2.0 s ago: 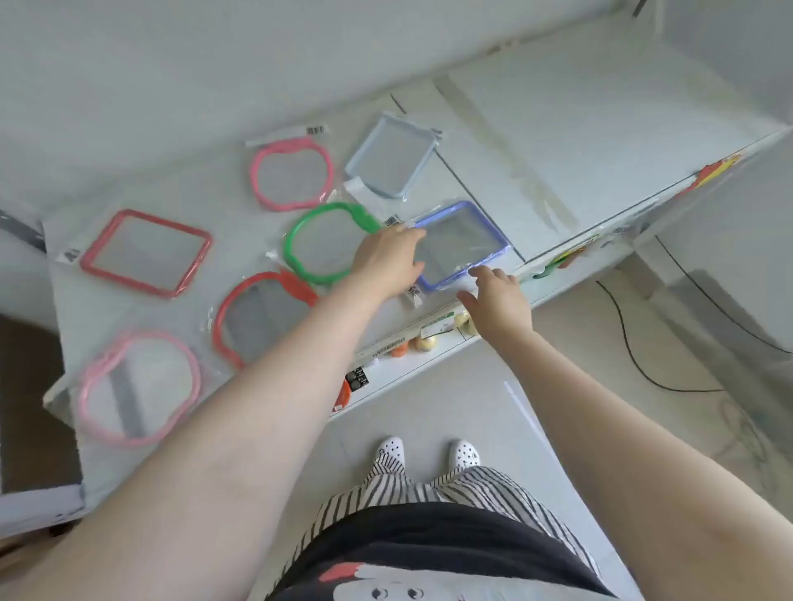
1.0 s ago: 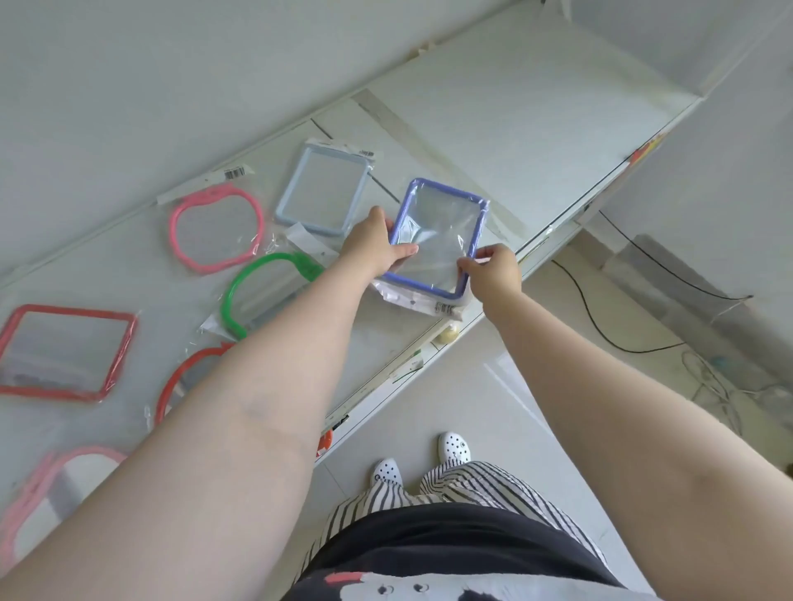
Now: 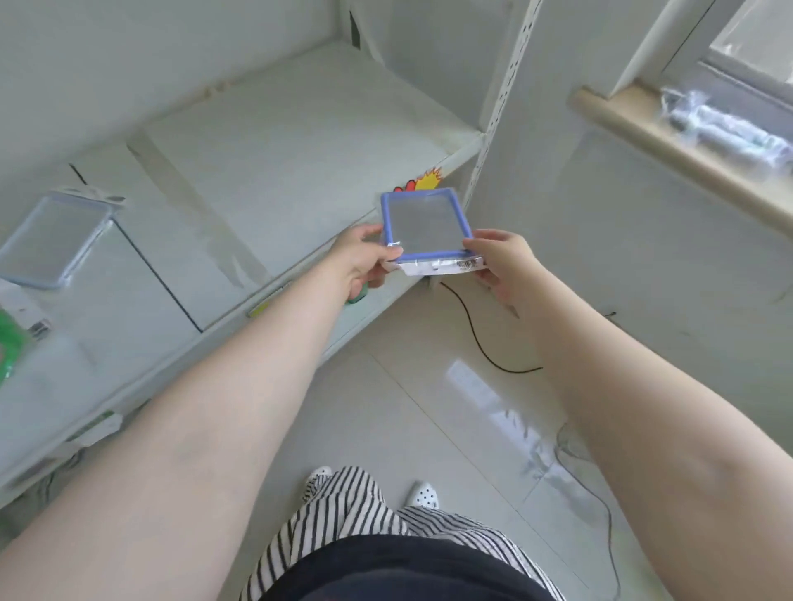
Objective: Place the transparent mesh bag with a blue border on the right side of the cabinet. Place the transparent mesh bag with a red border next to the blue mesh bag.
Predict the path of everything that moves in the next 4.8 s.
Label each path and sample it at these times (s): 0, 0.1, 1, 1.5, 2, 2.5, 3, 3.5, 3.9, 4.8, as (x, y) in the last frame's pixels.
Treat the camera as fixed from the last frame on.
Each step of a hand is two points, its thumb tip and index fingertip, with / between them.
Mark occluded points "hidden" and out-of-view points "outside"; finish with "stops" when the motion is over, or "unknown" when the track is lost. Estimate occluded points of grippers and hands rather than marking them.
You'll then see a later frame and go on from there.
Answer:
blue-rimmed rectangular mirror in clear bag: (426, 224) (442, 215) (444, 117) (417, 118) (374, 64) (354, 74) stops
left hand: (400, 256)/(388, 232) (418, 245)/(405, 220) (411, 130)/(414, 107) (384, 86)/(383, 69) (375, 87)/(355, 84) (355, 95)/(338, 90) (351, 97)/(336, 89) (366, 89)/(344, 77) (358, 157)/(336, 134) (117, 394)/(87, 358)
right hand: (464, 245)/(463, 239) (481, 243)/(479, 231) (479, 115)/(496, 98) (451, 79)/(449, 81) (408, 61)/(413, 55) (383, 75)/(391, 79) (380, 76)/(385, 83) (391, 68)/(387, 57) (381, 137)/(362, 123) (185, 331)/(166, 310)

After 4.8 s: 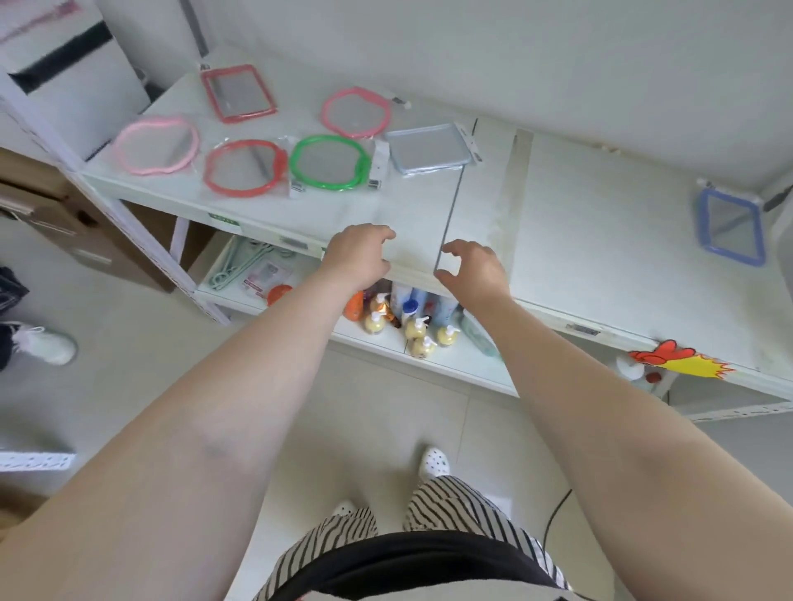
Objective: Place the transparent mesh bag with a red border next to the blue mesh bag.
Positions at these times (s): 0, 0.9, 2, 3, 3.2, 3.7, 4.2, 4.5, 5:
red-rimmed rectangular mirror in clear bag: (238, 93) (238, 93) (234, 91) (252, 103) (269, 161) (355, 322) (489, 382) (586, 371) (711, 320)
left hand: (382, 259)/(391, 227) (267, 145)/(278, 137) (219, 104)/(215, 103) (219, 119)/(234, 95) (234, 173)/(257, 149) (314, 322)/(346, 293) (440, 379)/(463, 338) (535, 366)/(553, 333) (660, 324)/(663, 291)
right hand: (441, 268)/(445, 246) (315, 157)/(322, 141) (262, 101)/(277, 94) (263, 146)/(277, 142) (275, 213)/(294, 210) (353, 383)/(375, 383) (494, 446)/(511, 443) (590, 433)/(604, 430) (720, 376)/(731, 375)

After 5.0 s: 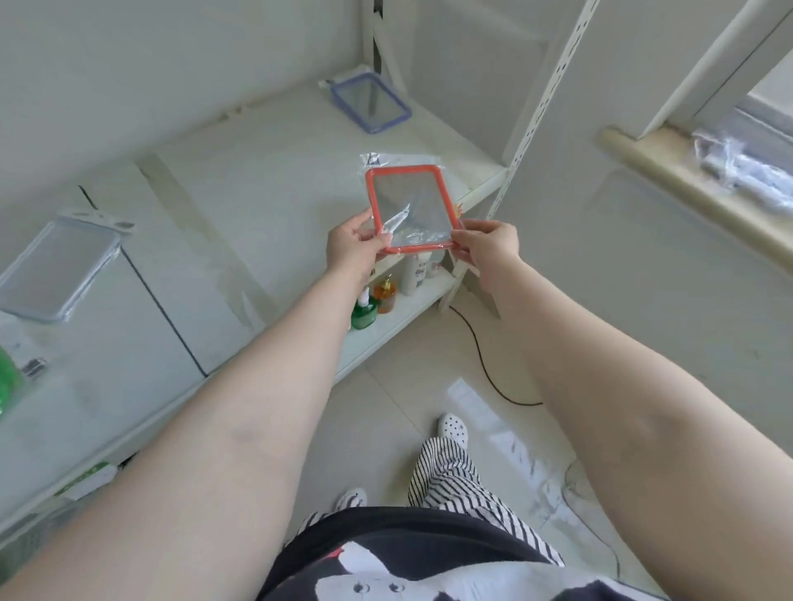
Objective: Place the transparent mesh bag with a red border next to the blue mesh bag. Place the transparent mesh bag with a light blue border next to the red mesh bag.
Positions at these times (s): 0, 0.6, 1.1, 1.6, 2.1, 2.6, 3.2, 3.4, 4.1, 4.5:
red-rimmed rectangular mirror in clear bag: (411, 208) (359, 152) (333, 117) (328, 129) stops
left hand: (391, 240)/(370, 211) (358, 178)/(329, 165) (326, 137)/(304, 128) (320, 148)/(302, 143) (351, 141)/(302, 127) (351, 140)/(304, 125) (365, 175)/(343, 156) (347, 215)/(331, 193) (171, 453)/(154, 415) (71, 513)/(56, 470)
right hand: (453, 237)/(457, 229) (406, 157)/(400, 153) (370, 120)/(368, 116) (362, 129)/(361, 126) (370, 121)/(375, 122) (369, 122)/(374, 120) (388, 153)/(380, 139) (378, 192)/(361, 178) (246, 377)/(228, 358) (162, 430)/(146, 410)

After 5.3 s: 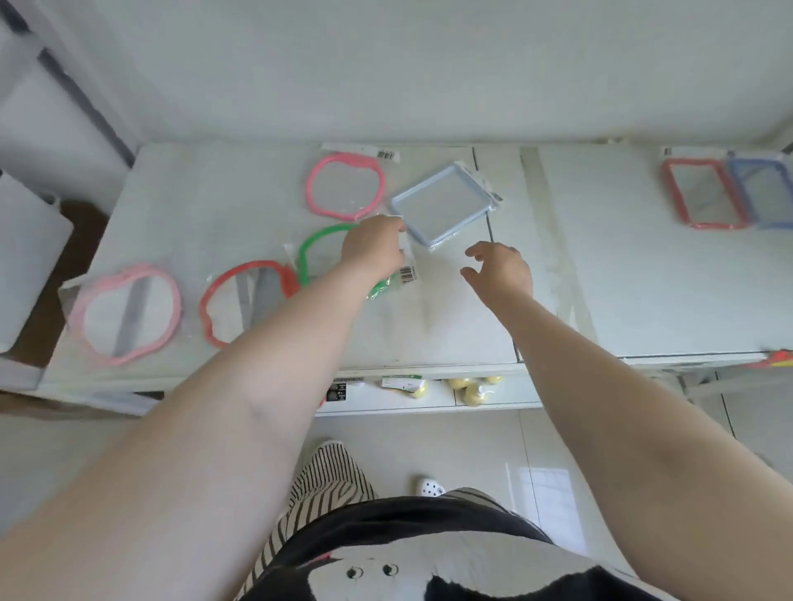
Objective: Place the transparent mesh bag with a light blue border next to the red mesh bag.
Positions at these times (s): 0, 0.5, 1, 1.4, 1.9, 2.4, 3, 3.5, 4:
light blue rectangular mirror in clear bag: (442, 204) (442, 204) (446, 207) (479, 197) (582, 284) (701, 365) (754, 289) (710, 225) (666, 188)
left hand: (391, 250)/(400, 223) (397, 200)/(398, 185) (401, 205)/(395, 202) (432, 211)/(436, 203) (540, 278)/(544, 273) (669, 373)/(692, 373) (727, 299)/(716, 287) (693, 238)/(676, 225) (658, 205)/(656, 183)
right hand: (469, 265)/(469, 249) (451, 234)/(465, 232) (442, 233)/(450, 242) (490, 240)/(503, 231) (601, 343)/(617, 328) (762, 435)/(769, 412) outside (787, 253)/(777, 242) (709, 214)/(703, 204)

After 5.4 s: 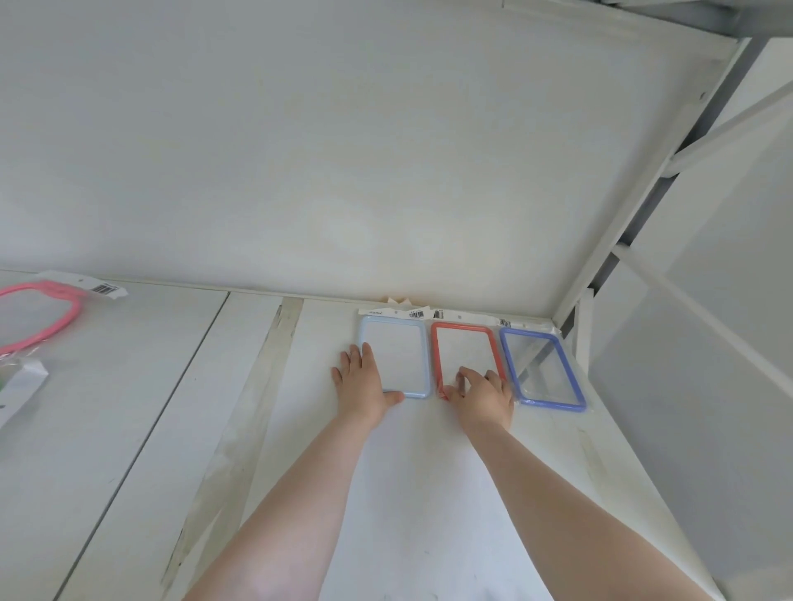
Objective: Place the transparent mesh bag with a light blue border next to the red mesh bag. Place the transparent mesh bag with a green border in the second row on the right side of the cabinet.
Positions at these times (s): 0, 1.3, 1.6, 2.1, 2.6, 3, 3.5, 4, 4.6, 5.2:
left hand: (399, 390)/(359, 340) outside outside outside outside outside outside outside outside outside
right hand: (450, 383)/(461, 375) outside outside outside outside outside outside outside outside outside

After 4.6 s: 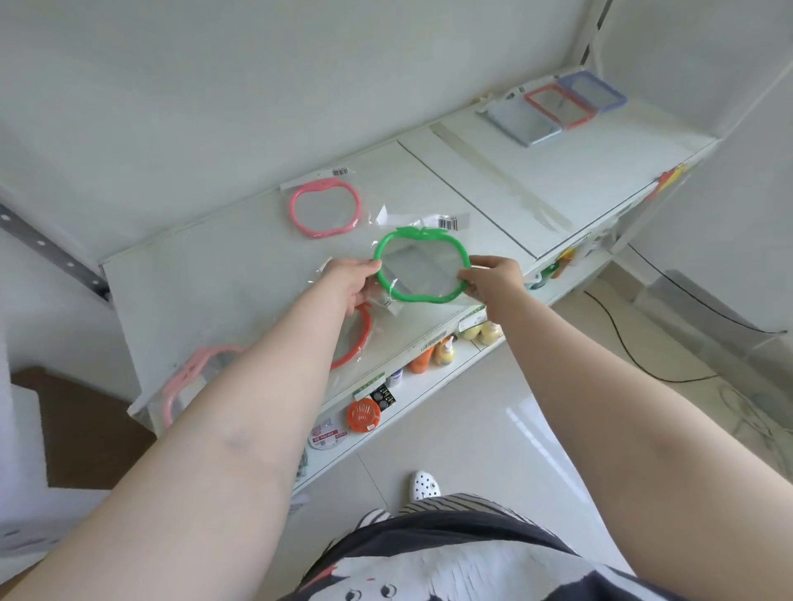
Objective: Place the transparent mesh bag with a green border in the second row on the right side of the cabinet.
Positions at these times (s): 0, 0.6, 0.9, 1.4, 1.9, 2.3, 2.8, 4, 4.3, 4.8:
green apple-shaped mirror in clear bag: (421, 265) (518, 295) (622, 296) (714, 257) (733, 193) (723, 160) (708, 129) (665, 122) (664, 123) (674, 119)
left hand: (380, 266)/(381, 261) (481, 299)/(477, 297) (596, 300)/(579, 295) (692, 258)/(671, 252) (709, 197)/(695, 195) (701, 167)/(700, 159) (695, 141)/(673, 143) (654, 133)/(633, 138) (651, 134)/(627, 138) (655, 120)/(628, 121)
right hand: (461, 278)/(464, 264) (560, 321)/(569, 314) (671, 318)/(681, 319) (763, 281)/(774, 281) (777, 210)/(791, 209) (755, 172)/(772, 169) (746, 131)/(752, 128) (690, 127)/(704, 119) (690, 123)/(701, 124) (704, 108)/(703, 103)

